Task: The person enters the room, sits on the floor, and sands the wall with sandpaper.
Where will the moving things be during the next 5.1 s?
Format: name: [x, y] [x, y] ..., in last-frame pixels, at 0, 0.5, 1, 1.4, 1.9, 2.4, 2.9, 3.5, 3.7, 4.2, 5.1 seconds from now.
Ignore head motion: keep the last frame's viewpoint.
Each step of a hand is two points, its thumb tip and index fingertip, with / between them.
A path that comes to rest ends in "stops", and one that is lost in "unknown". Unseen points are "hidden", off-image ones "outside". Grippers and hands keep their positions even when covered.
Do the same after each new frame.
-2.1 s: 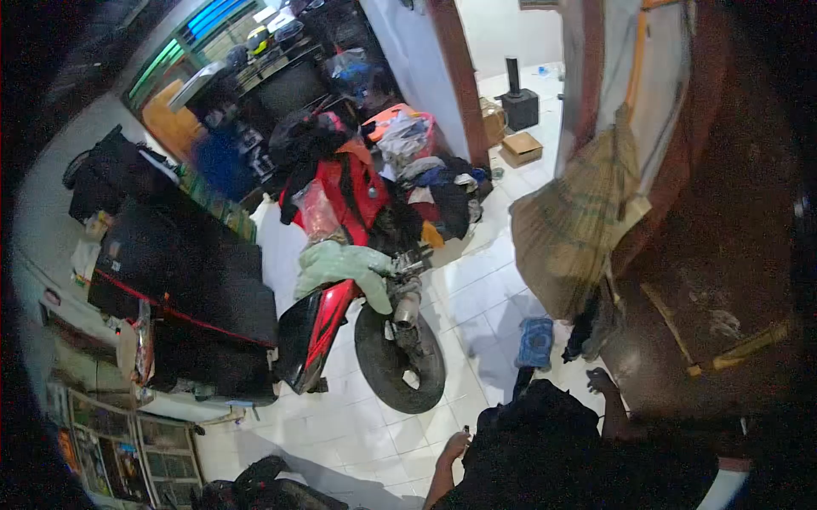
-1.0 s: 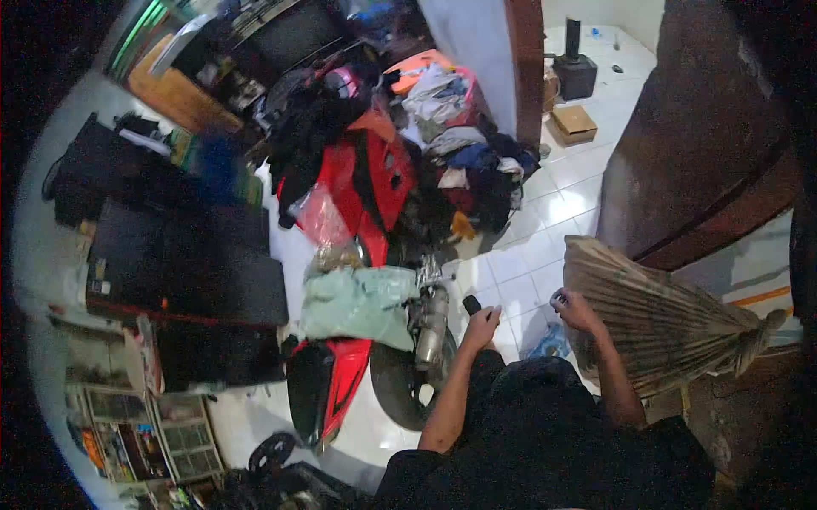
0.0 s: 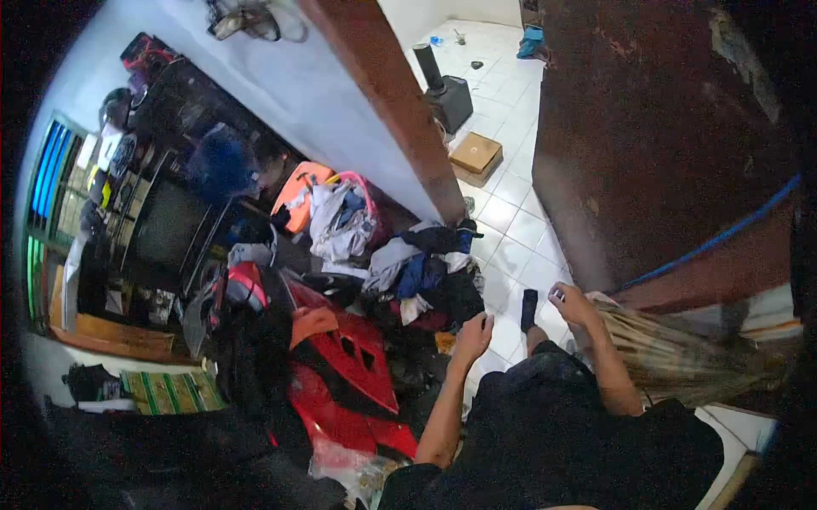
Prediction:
blue-grey sandpaper piece: [558, 295] [564, 168] [522, 89] [505, 52] [501, 31] [532, 37] [546, 32] [516, 3] [514, 1] outside outside
left hand: [491, 316]/[485, 321] [579, 66]/[564, 69] outside outside outside outside outside outside outside outside outside
right hand: [550, 298]/[554, 296] [559, 170]/[561, 170] [519, 87]/[522, 89] [500, 50]/[503, 55] [497, 30]/[499, 33] [528, 36]/[530, 38] [542, 31]/[544, 33] [514, 3]/[515, 4] [513, 1]/[513, 2] outside outside

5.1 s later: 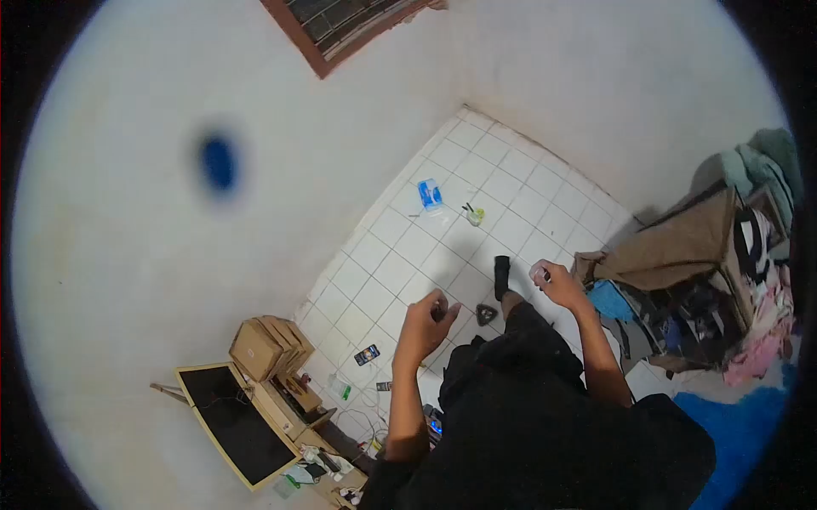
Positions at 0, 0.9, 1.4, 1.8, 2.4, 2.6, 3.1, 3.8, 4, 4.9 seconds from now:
blue-grey sandpaper piece: [540, 274] [452, 125] [458, 151] [398, 139] [328, 157] [329, 165] [308, 188] [302, 225] [301, 227] [297, 199]
pink stick-shaped item with black tip: [438, 311] [387, 209] [362, 202] [307, 234] [308, 307] [359, 305] [474, 257] [461, 266] [467, 257] [409, 275]
left hand: [458, 306]/[442, 313] [398, 196]/[394, 210] [371, 189]/[366, 203] [310, 223]/[308, 234] [306, 296]/[314, 305] [353, 294]/[366, 298] [451, 271]/[460, 264] [439, 284]/[446, 278] [447, 273]/[454, 267] [391, 285]/[399, 285]
right hand: [537, 275]/[536, 274] [449, 128]/[452, 128] [455, 155]/[457, 154] [396, 145]/[399, 142] [327, 162]/[331, 160] [328, 169]/[331, 168] [310, 191]/[313, 190] [305, 226]/[305, 225] [303, 230]/[304, 228] [298, 202]/[299, 200]

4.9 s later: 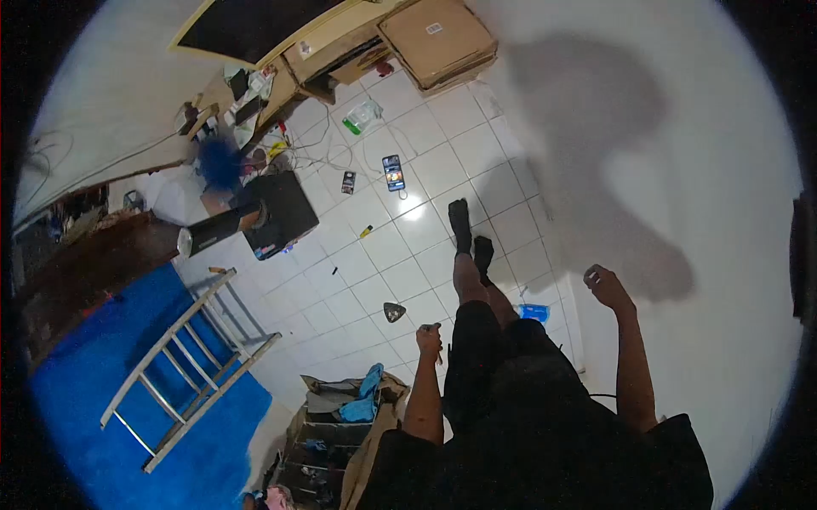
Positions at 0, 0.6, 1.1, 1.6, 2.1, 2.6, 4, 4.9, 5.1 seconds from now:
blue-grey sandpaper piece: [592, 277] [560, 230] [502, 170] [542, 204] [525, 311] [494, 318] [516, 233] [511, 229] [511, 228]
pink stick-shaped item with black tip: [439, 352] hidden hidden hidden hidden hidden [505, 225] hidden hidden
left hand: [438, 323]/[436, 329] [448, 230]/[441, 236] [399, 214]/[390, 214] [388, 218]/[379, 218] [425, 205]/[425, 196] [455, 220]/[456, 212] [504, 230]/[507, 224] [511, 226]/[509, 226] [512, 224]/[511, 224]
right hand: [588, 279]/[589, 277] [553, 231]/[555, 231] [498, 172]/[498, 170] [540, 198]/[544, 193] [523, 308]/[523, 309] [493, 317]/[493, 318] [515, 233]/[517, 231] stops

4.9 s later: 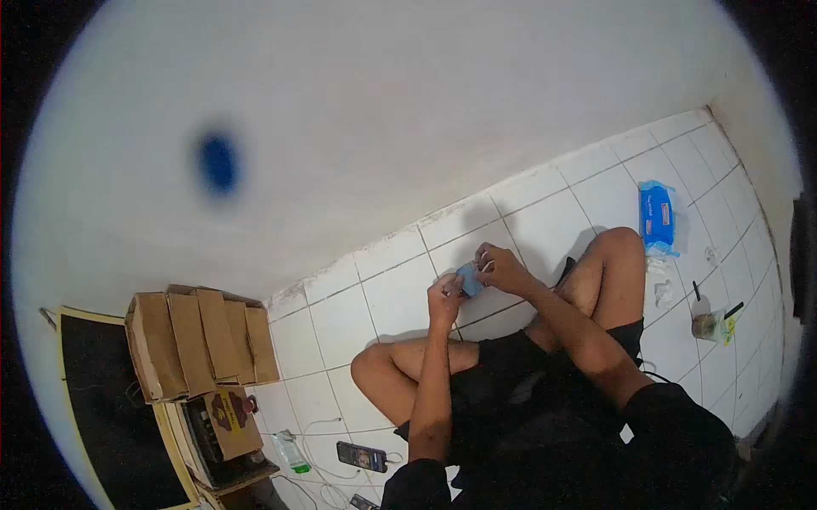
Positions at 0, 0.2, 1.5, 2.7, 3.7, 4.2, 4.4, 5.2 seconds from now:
blue-grey sandpaper piece: [468, 278] [465, 276] [466, 267] [468, 276] [469, 283] [402, 210] [258, 61] outside
left hand: [462, 276]/[465, 279] [456, 274]/[460, 276] [462, 276]/[465, 272] [449, 275]/[438, 262] [458, 280]/[450, 277] [423, 273]/[421, 275] [428, 271]/[426, 272] [435, 271]/[431, 271]
right hand: [474, 276]/[478, 264] [474, 273]/[479, 266] [472, 268]/[472, 252] [469, 266]/[464, 268] [467, 282]/[457, 275] [442, 227]/[391, 219] [317, 63]/[249, 80] [207, 22]/[163, 4]

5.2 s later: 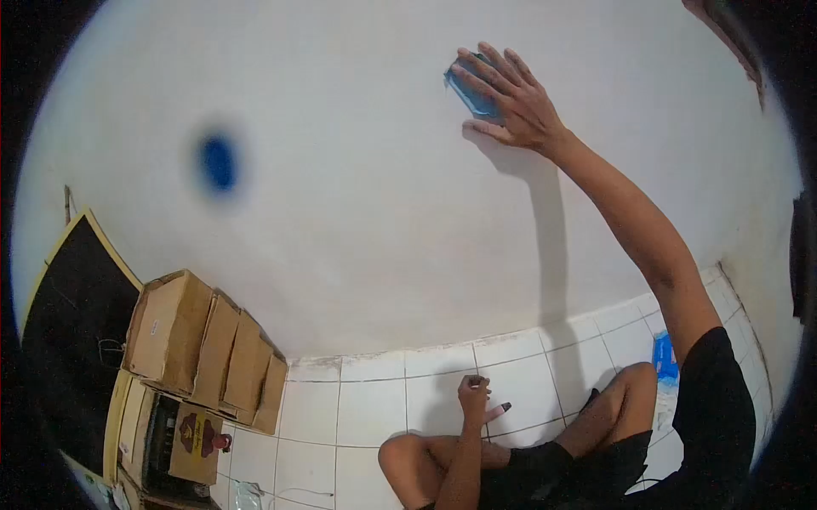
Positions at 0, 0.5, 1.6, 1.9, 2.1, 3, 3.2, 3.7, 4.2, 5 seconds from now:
blue-grey sandpaper piece: [474, 87] [466, 83] [460, 171] [472, 219] [458, 99] [463, 247] [507, 339] [528, 393] [517, 390] [515, 382]
left hand: [489, 381]/[484, 382] [488, 382]/[483, 382] [499, 386]/[495, 386] [506, 394]/[500, 388] [506, 395]/[502, 389] [500, 385]/[497, 385] [501, 389]/[496, 387] [524, 401]/[521, 388] [513, 390]/[506, 388] [510, 378]/[503, 374]
right hand: [469, 113]/[456, 71] [466, 111]/[447, 82] [486, 173]/[459, 152] [494, 201]/[464, 208] [485, 99]/[454, 76] [494, 247]/[459, 236] [521, 345]/[507, 327] [531, 385]/[527, 393] [534, 387]/[532, 385] [519, 378]/[510, 374]

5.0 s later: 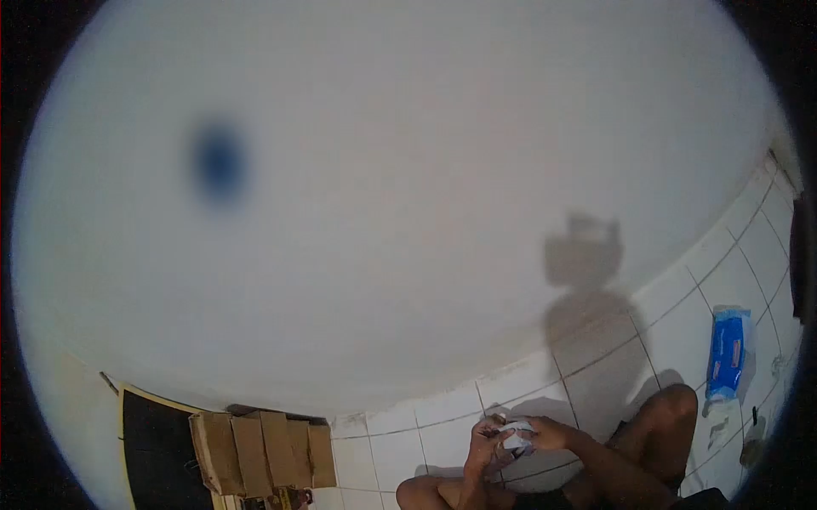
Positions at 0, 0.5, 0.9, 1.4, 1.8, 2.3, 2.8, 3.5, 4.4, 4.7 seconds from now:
blue-grey sandpaper piece: [516, 436] [518, 421] [550, 409] [486, 433] [450, 422] [489, 408] [480, 419] [476, 415] [259, 341] [202, 304]
left hand: [511, 430]/[501, 429] [509, 427]/[507, 419] [520, 421]/[514, 415] [492, 426]/[493, 420] [485, 417]/[489, 414] [482, 411]/[488, 408] [473, 416]/[478, 412] [464, 415]/[473, 411] [485, 437]/[483, 432] [478, 436]/[477, 432]
right hand: [517, 434]/[511, 425] [522, 433]/[514, 415] [547, 416]/[541, 400] [483, 452]/[472, 435] [441, 448]/[440, 432] [487, 429]/[477, 413] [485, 430]/[474, 406] [482, 422]/[466, 404] [286, 345]/[262, 357] [248, 312]/[204, 328]

